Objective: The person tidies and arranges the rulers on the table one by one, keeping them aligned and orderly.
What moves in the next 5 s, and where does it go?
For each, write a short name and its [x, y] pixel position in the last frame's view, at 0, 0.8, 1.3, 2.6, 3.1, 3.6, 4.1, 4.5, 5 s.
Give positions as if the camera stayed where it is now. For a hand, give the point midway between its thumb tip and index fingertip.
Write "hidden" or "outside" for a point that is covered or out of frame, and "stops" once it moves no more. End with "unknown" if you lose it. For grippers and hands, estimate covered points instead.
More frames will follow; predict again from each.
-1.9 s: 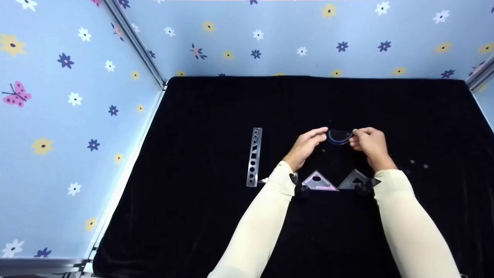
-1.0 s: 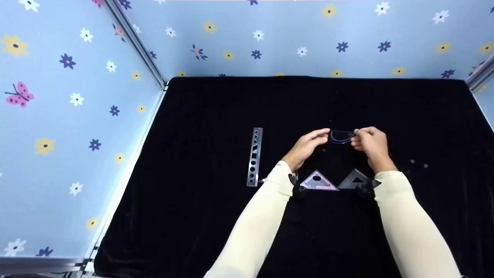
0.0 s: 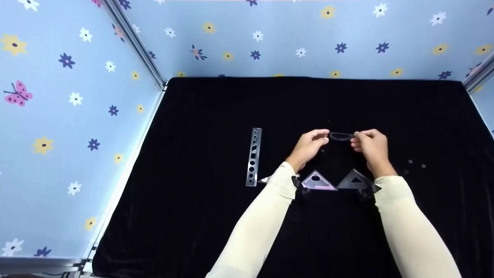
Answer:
clear protractor with blue arc: [341, 137] [334, 138] [332, 138] [331, 140] [332, 141] [334, 142] [336, 143] [339, 145] [341, 147]
left hand: [322, 131] [315, 131] [314, 132] [312, 136] [313, 137] [314, 138] [316, 139] [319, 141] [321, 143]
right hand: [350, 130] [343, 133] [341, 133] [341, 137] [342, 139] [344, 140] [345, 143] [348, 146] [350, 147]

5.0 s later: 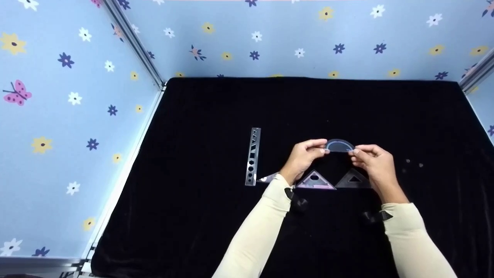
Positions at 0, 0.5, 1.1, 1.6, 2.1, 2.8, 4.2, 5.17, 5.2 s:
clear protractor with blue arc: [340, 146] [341, 148] [346, 149] [353, 153] [360, 156] [371, 161] [388, 172] [392, 176] [392, 176]
left hand: [320, 143] [322, 145] [327, 147] [333, 150] [340, 154] [351, 159] [366, 163] [374, 167] [374, 167]
right hand: [348, 146] [348, 146] [355, 148] [362, 151] [369, 155] [381, 160] [398, 167] [402, 173] [402, 173]

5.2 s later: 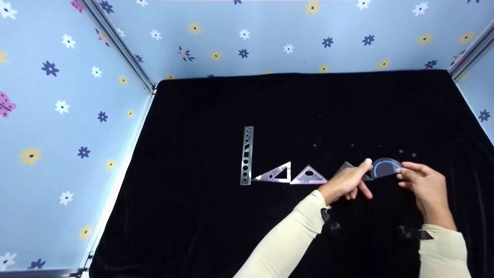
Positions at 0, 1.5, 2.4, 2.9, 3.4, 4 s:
left hand: [367, 160] [365, 165] [362, 167] [349, 164] [328, 159] [303, 157]
right hand: [395, 163] [394, 163] [401, 162] [401, 162] [397, 161] [383, 157]

